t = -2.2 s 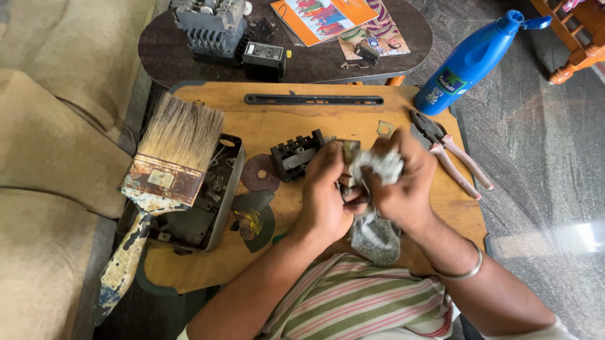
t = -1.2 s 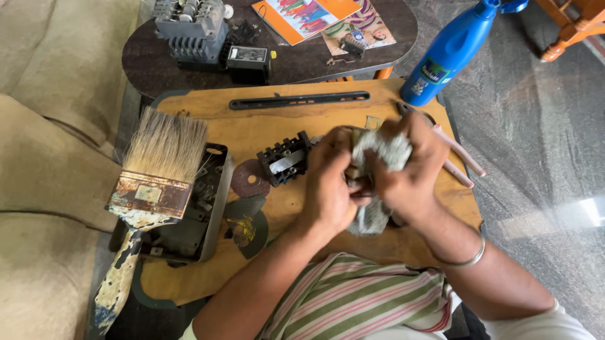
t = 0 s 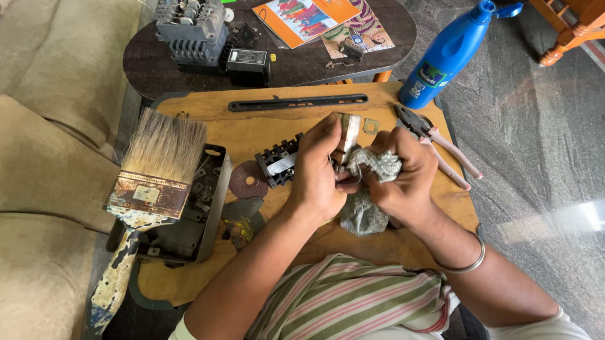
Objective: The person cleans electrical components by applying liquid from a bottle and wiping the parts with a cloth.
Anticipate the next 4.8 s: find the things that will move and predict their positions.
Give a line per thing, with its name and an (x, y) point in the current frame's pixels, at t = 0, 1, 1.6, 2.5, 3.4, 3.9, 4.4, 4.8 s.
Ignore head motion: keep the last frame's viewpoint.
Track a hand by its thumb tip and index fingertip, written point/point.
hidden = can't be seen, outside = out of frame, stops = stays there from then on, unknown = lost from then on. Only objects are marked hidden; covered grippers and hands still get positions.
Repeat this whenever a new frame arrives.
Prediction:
grey patterned cloth: (371, 179) (381, 144) (375, 162) (392, 120) (417, 203) (409, 194) (391, 199) (395, 215)
small metal core with white plastic piece: (346, 142) (364, 155) (356, 155) (368, 159) (355, 156) (368, 178) (358, 179) (363, 193)
left hand: (328, 121)/(342, 124) (350, 127)/(355, 150) (343, 130)/(355, 133) (349, 137)/(360, 152) (362, 166)/(357, 149) (376, 192)/(368, 162) (378, 186)/(369, 168) (388, 204)/(374, 182)
right hand: (367, 165)/(384, 164) (382, 126)/(404, 132) (375, 149)/(391, 141) (380, 111)/(402, 115) (452, 150)/(439, 155) (407, 174)/(424, 162) (372, 165)/(389, 164) (384, 192)/(390, 175)

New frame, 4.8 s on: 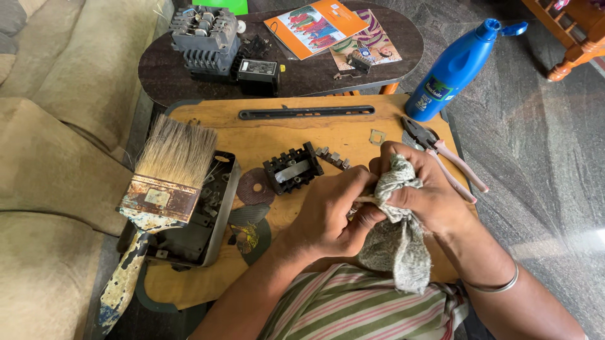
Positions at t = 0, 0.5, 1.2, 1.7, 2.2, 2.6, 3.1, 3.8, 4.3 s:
grey patterned cloth: (397, 222) (399, 227) (388, 229) (419, 218) (419, 212) (403, 229) (406, 234) (397, 234) (417, 207)
left hand: (389, 210)/(376, 189) (389, 212)/(379, 193) (384, 207)/(374, 195) (389, 215)/(380, 194) (388, 222)/(379, 193) (383, 210)/(373, 190) (382, 205)/(374, 189) (367, 207)/(368, 191) (386, 206)/(373, 190)
right hand: (386, 199)/(392, 182) (385, 208)/(392, 189) (375, 193)/(397, 196) (416, 143)/(410, 167) (438, 143)/(415, 177) (384, 223)/(387, 192) (383, 207)/(398, 195) (367, 208)/(401, 201) (495, 171)/(422, 167)

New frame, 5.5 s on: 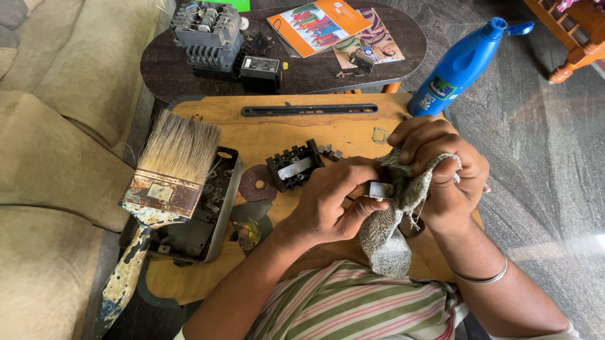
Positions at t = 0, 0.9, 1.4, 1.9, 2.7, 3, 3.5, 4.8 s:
grey patterned cloth: (393, 210) (401, 237) (400, 248) (397, 251) (391, 248) (390, 254) (443, 208) (388, 227)
small metal core with white plastic piece: (374, 191) (358, 202) (356, 202) (356, 199) (353, 210) (345, 202) (370, 213) (345, 179)
left hand: (391, 206)/(378, 177) (380, 225)/(367, 203) (377, 223)/(367, 202) (372, 223)/(365, 203) (376, 233)/(369, 214) (362, 224)/(356, 201) (383, 238)/(376, 207) (343, 184)/(344, 166)
right hand: (444, 172)/(413, 172) (374, 213)/(391, 202) (380, 225)/(402, 210) (378, 230)/(398, 214) (364, 188)/(397, 189) (364, 231)/(395, 218) (524, 112)/(477, 130) (348, 176)/(362, 155)

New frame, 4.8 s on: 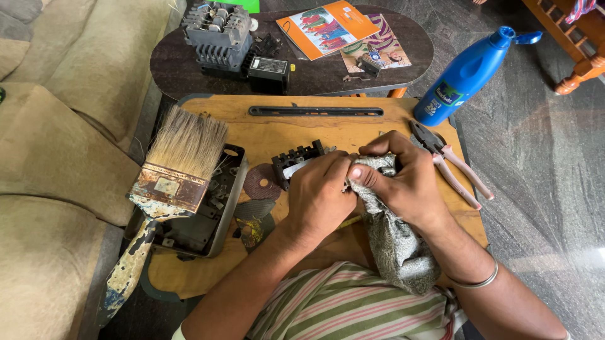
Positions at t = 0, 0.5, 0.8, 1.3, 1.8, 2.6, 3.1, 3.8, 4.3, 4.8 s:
grey patterned cloth: (391, 229) (389, 229) (389, 230) (387, 232) (381, 229) (394, 236) (406, 221) (389, 224) (386, 223) (393, 224)
small metal core with white plastic piece: (350, 179) (355, 170) (357, 174) (357, 162) (362, 171) (385, 184) (362, 166) (373, 171) (371, 156) (378, 154)
left hand: (347, 184)/(349, 166) (342, 172)/(348, 157) (348, 174)/(353, 154) (343, 165)/(347, 153) (348, 174)/(353, 158) (378, 181)/(371, 165) (364, 169)/(354, 150) (376, 175)/(369, 168) (356, 158)/(363, 128) (366, 179)/(367, 134)
right hand: (353, 176)/(367, 156) (349, 181)/(366, 153) (375, 152)/(373, 156) (350, 176)/(365, 164) (372, 149)/(390, 160) (388, 139)/(404, 149) (413, 146)/(412, 141) (389, 140)/(392, 157) (366, 156)/(371, 138) (399, 137)/(394, 128)

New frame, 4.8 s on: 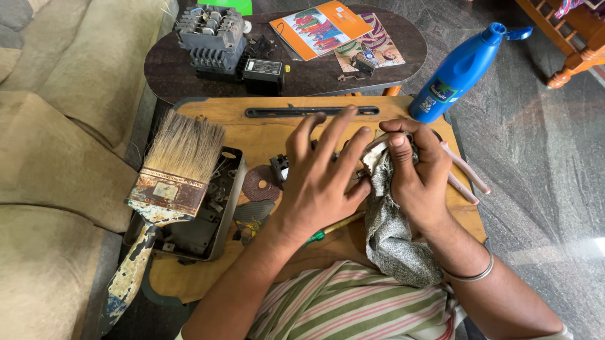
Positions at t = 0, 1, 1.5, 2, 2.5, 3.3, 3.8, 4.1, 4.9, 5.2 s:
grey patterned cloth: (389, 222) (390, 209) (384, 216) (378, 209) (380, 216) (389, 202) (375, 213) (382, 210) (383, 209) (375, 213)
small metal core with white plastic piece: (373, 153) (367, 175) (364, 174) (372, 164) (366, 169) (372, 159) (367, 158) (371, 161) (363, 157) (355, 159)
left hand: (363, 178)/(362, 134) (368, 187)/(361, 152) (367, 193)/(360, 154) (367, 191)/(364, 147) (370, 197)/(365, 150) (373, 184)/(362, 140) (366, 181)/(356, 143) (370, 183)/(360, 143) (363, 186)/(354, 144) (353, 175)/(347, 144)
right hand: (394, 136)/(388, 126) (384, 141)/(395, 134) (368, 163)/(382, 157) (398, 130)/(407, 127) (382, 147)/(390, 151) (416, 123)/(385, 142) (382, 147)/(396, 159) (407, 129)/(407, 141) (405, 133)/(394, 133) (358, 172)/(367, 143)

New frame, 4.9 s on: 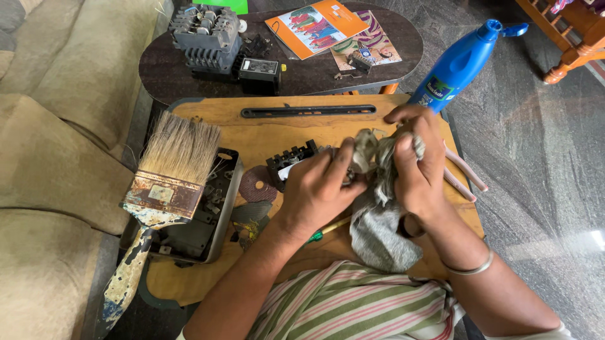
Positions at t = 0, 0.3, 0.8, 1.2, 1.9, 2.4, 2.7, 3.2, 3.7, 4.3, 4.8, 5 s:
grey patterned cloth: (382, 208) (374, 211) (369, 212) (372, 206) (390, 194) (386, 202) (376, 200) (384, 193) (374, 201) (374, 205) (374, 177) (374, 177)
small metal core with white plastic piece: (362, 155) (353, 158) (354, 162) (351, 163) (356, 153) (364, 158) (352, 152) (350, 165) (343, 171) (341, 172) stops
green-handled screwdriver: (322, 231) (322, 231) (322, 231) (322, 231) (322, 231) (322, 231) (322, 231) (322, 231) (322, 231) (322, 231) (311, 251) (378, 247)
left hand: (362, 185)/(352, 143) (352, 174)/(346, 142) (349, 176)/(346, 149) (355, 180)/(343, 157) (352, 173)/(348, 135) (362, 186)/(364, 148) (353, 172)/(348, 136) (349, 183)/(338, 151) (350, 187)/(338, 156) (349, 187)/(353, 157) (349, 179)/(347, 152) (345, 179)/(343, 152)
right hand: (404, 131)/(393, 131) (357, 171)/(366, 141) (354, 178)/(356, 139) (381, 156)/(371, 154) (405, 133)/(416, 129) (377, 159)/(378, 138) (373, 151)/(385, 135) (401, 162)/(401, 148) (384, 174)/(382, 161) (365, 174)/(383, 169) (333, 251)/(315, 236) (398, 281)/(375, 238)

